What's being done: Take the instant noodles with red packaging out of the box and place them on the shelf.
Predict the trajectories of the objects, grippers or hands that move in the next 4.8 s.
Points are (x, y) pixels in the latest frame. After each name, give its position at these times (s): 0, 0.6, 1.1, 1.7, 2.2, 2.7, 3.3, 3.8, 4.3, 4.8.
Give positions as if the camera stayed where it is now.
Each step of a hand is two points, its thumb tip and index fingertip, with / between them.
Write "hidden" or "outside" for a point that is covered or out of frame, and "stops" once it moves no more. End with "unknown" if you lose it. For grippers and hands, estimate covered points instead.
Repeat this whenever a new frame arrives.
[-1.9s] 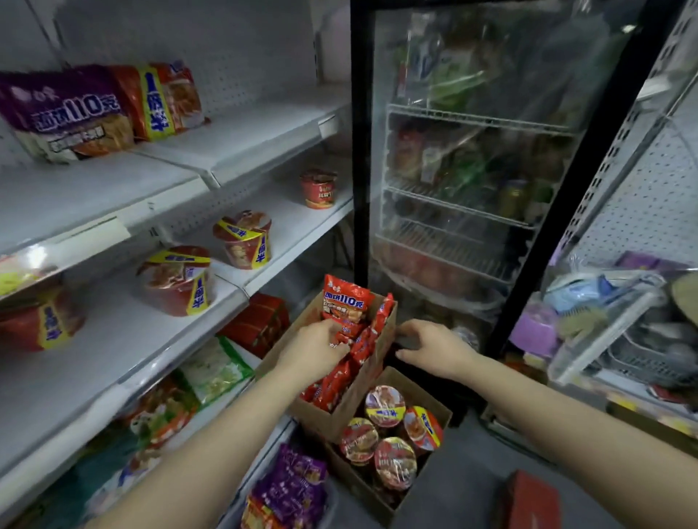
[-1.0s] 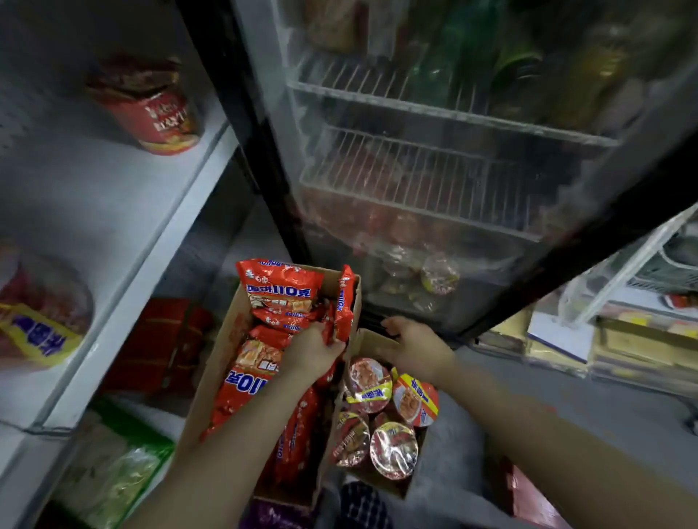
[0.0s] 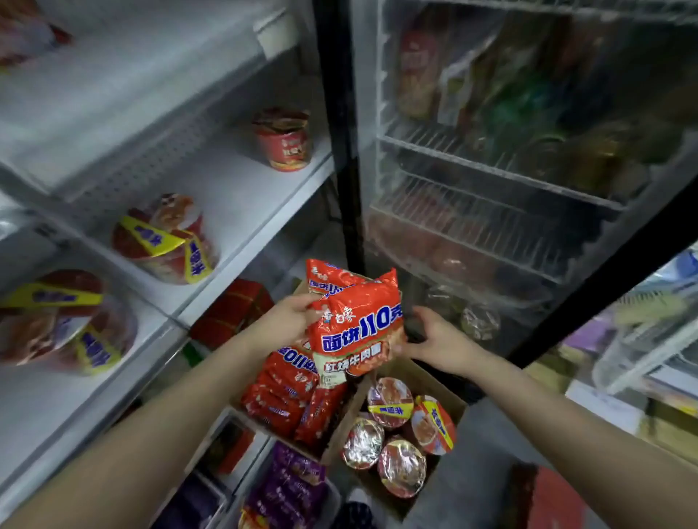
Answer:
red instant noodle packet: (357, 329) (112, 525) hidden hidden hidden hidden hidden hidden hidden hidden
left hand: (327, 309)/(334, 306) outside unknown
right hand: (393, 347)/(398, 315) outside/(165, 493) unknown

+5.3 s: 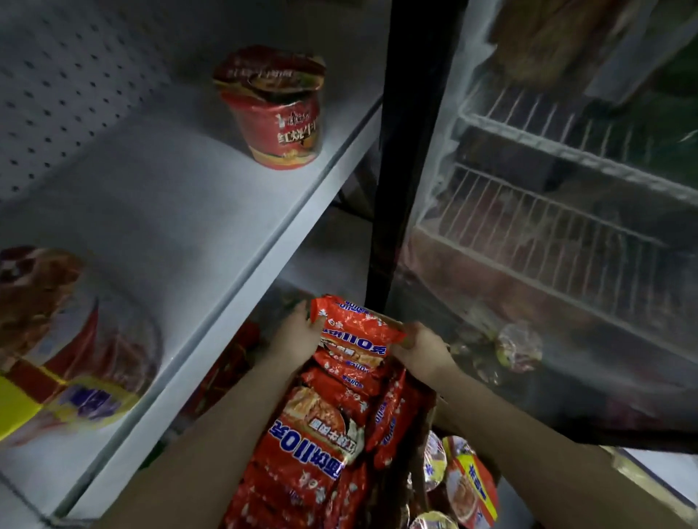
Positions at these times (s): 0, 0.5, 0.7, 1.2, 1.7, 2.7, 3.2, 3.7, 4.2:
red instant noodle packet: (354, 335) (354, 347) (351, 357) outside hidden hidden hidden hidden hidden
left hand: (327, 313)/(320, 308) (315, 315)/(314, 325) (296, 323)/(298, 338) unknown
right hand: (388, 341)/(396, 331) (402, 340)/(402, 345) (410, 339)/(412, 351) outside unknown

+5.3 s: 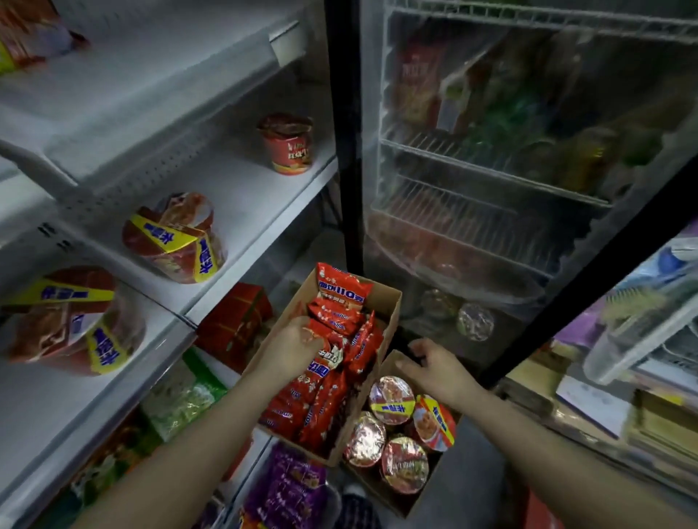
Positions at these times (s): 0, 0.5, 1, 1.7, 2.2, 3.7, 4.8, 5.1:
red instant noodle packet: (320, 358) (320, 358) (309, 352) (280, 398) outside hidden hidden hidden
right hand: (393, 357)/(408, 345) (336, 330)/(343, 327) (331, 346)/(335, 343) (309, 393)/(321, 336) outside unknown

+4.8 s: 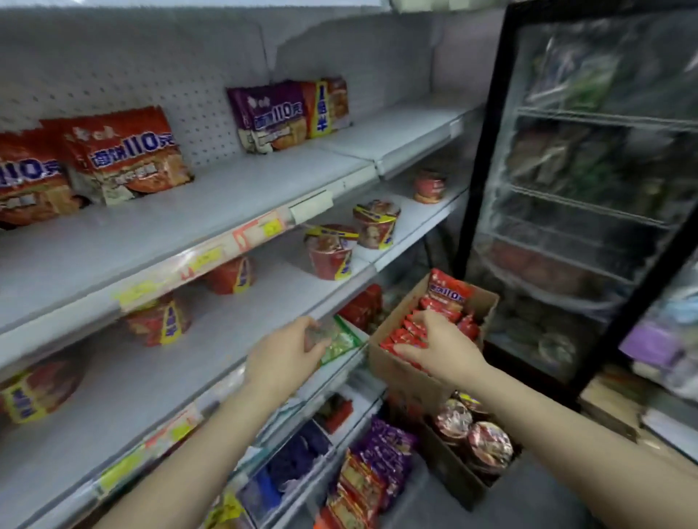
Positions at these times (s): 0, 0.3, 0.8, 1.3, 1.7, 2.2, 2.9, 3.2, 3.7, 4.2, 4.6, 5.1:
pair of red instant noodle packets: (435, 363) (435, 363) (435, 363) (441, 354) (443, 358) (449, 316) (422, 311) (326, 295) (6, 296) (20, 219) (39, 188) (22, 184)
left hand: (330, 335)/(320, 326) (432, 330)/(415, 318) (448, 343)/(435, 343) (446, 366)/(431, 360) (446, 373)/(427, 358) (442, 316)/(429, 312) (395, 276)/(363, 276) (292, 327)/(274, 337) outside (63, 269)/(12, 235) (69, 230)/outside (39, 217)/outside
right hand: (392, 345)/(411, 324) (503, 349)/(516, 336) (496, 338)/(499, 333) (460, 349)/(462, 351) (463, 347)/(463, 346) (473, 327)/(472, 318) (434, 308)/(409, 306) (341, 301)/(321, 287) (62, 323)/(64, 297) (106, 254)/(77, 214) (104, 219)/(79, 179) (73, 219)/(74, 180)

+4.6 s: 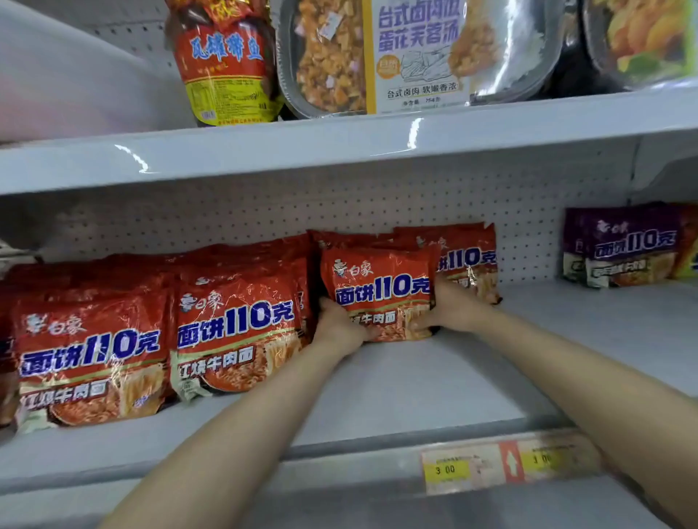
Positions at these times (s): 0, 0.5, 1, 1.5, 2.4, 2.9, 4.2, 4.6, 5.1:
pair of red instant noodle packets: (381, 292) (364, 281) stops
left hand: (379, 330)/(336, 299) (360, 307)/(314, 284) (401, 312)/(343, 295) (488, 401)/(476, 344) outside outside outside outside outside
right hand: (412, 330)/(406, 286) (382, 317)/(393, 278) (399, 315)/(411, 306) (559, 442)/(578, 387) unknown

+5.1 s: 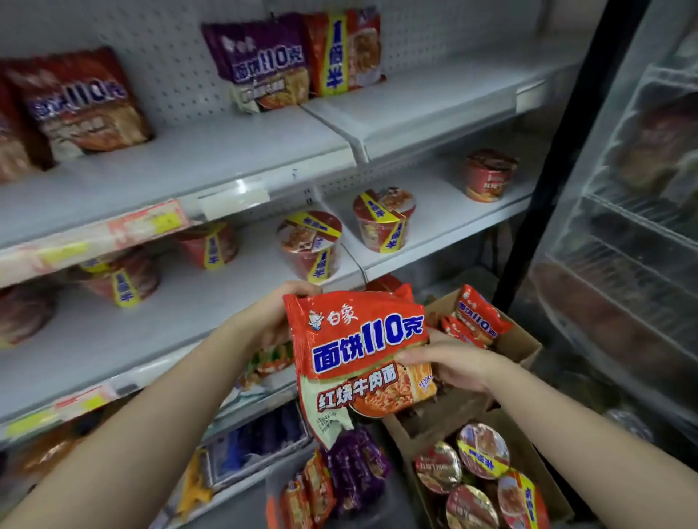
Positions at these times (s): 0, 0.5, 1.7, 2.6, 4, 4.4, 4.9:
pair of red instant noodle packets: (361, 358) (116, 349) outside outside outside outside hidden
left hand: (323, 298)/(323, 304) (67, 391)/(120, 361) outside outside outside (28, 318)/(66, 253) (336, 409)/(350, 348)
right hand: (392, 364)/(381, 341) (133, 356)/(177, 324) outside outside outside/(9, 128) (121, 323)/(162, 275) (390, 443)/(423, 396)

